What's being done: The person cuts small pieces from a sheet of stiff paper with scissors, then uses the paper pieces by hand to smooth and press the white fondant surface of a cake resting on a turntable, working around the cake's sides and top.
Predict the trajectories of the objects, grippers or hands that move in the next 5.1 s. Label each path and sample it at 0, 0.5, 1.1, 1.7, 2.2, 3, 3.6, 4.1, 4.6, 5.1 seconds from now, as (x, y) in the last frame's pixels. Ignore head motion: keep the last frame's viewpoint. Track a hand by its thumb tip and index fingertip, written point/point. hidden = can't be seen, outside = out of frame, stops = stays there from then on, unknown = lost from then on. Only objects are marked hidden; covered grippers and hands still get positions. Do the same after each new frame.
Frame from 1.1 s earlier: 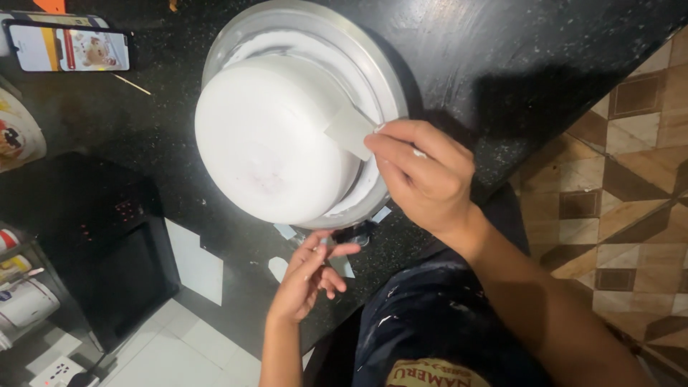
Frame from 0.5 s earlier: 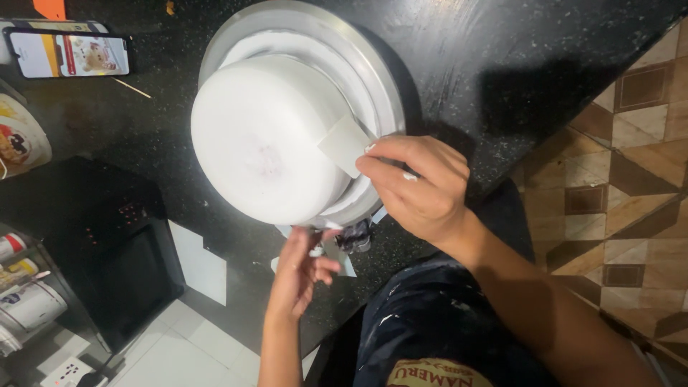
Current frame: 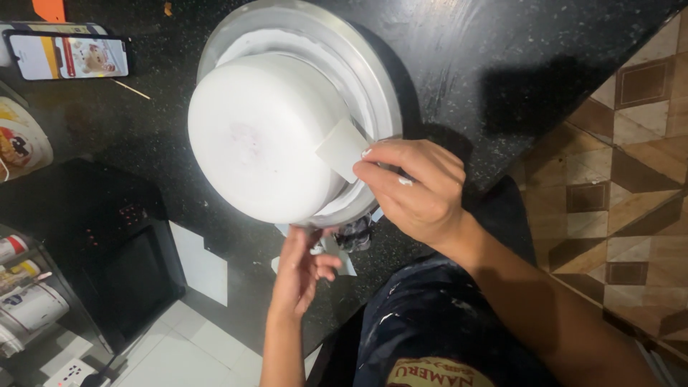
white cake with metal turntable: (282, 128) (281, 127) (279, 121) (282, 118) (280, 118) (276, 116) (276, 121) (274, 125) (270, 123) (269, 119)
small translucent paper piece: (344, 149) (343, 154) (345, 155) (362, 119) (357, 139) (356, 148) (354, 157) (352, 161) (347, 165) (352, 167)
left hand: (305, 232)/(321, 227) (299, 228)/(310, 213) (282, 223)/(295, 213) (271, 218)/(286, 204) (304, 224)/(320, 212) (270, 218)/(286, 205) (292, 224)/(302, 210) (288, 223)/(298, 211) (276, 223)/(291, 210) (281, 222)/(297, 216)
right hand: (364, 169)/(357, 163) (364, 177)/(358, 169) (369, 181)/(363, 171) (390, 131)/(390, 121) (380, 156)/(375, 147) (381, 167)/(376, 159) (376, 174)/(373, 168) (373, 179)/(370, 173) (368, 185)/(366, 177) (372, 188)/(368, 181)

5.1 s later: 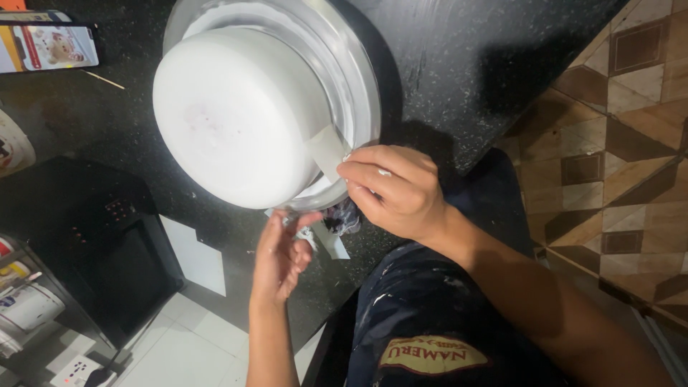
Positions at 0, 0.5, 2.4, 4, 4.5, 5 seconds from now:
white cake with metal turntable: (252, 108) (252, 104) (192, 144) (192, 144) (192, 144) (176, 122)
small translucent paper piece: (328, 152) (328, 154) (365, 220) hidden hidden hidden
dark crumpled cloth: (343, 217) (343, 217) (280, 301) (238, 277) (238, 218) (217, 192)
left hand: (269, 213)/(287, 206) (280, 213)/(298, 205) (261, 280)/(268, 275) (244, 272)/(245, 260) (208, 208)/(211, 199) (255, 158)/(253, 149)
right hand: (350, 173)/(344, 165) (353, 176)/(345, 168) (378, 228)/(363, 221) (239, 285)/(244, 281) (398, 258)/(397, 251) unknown

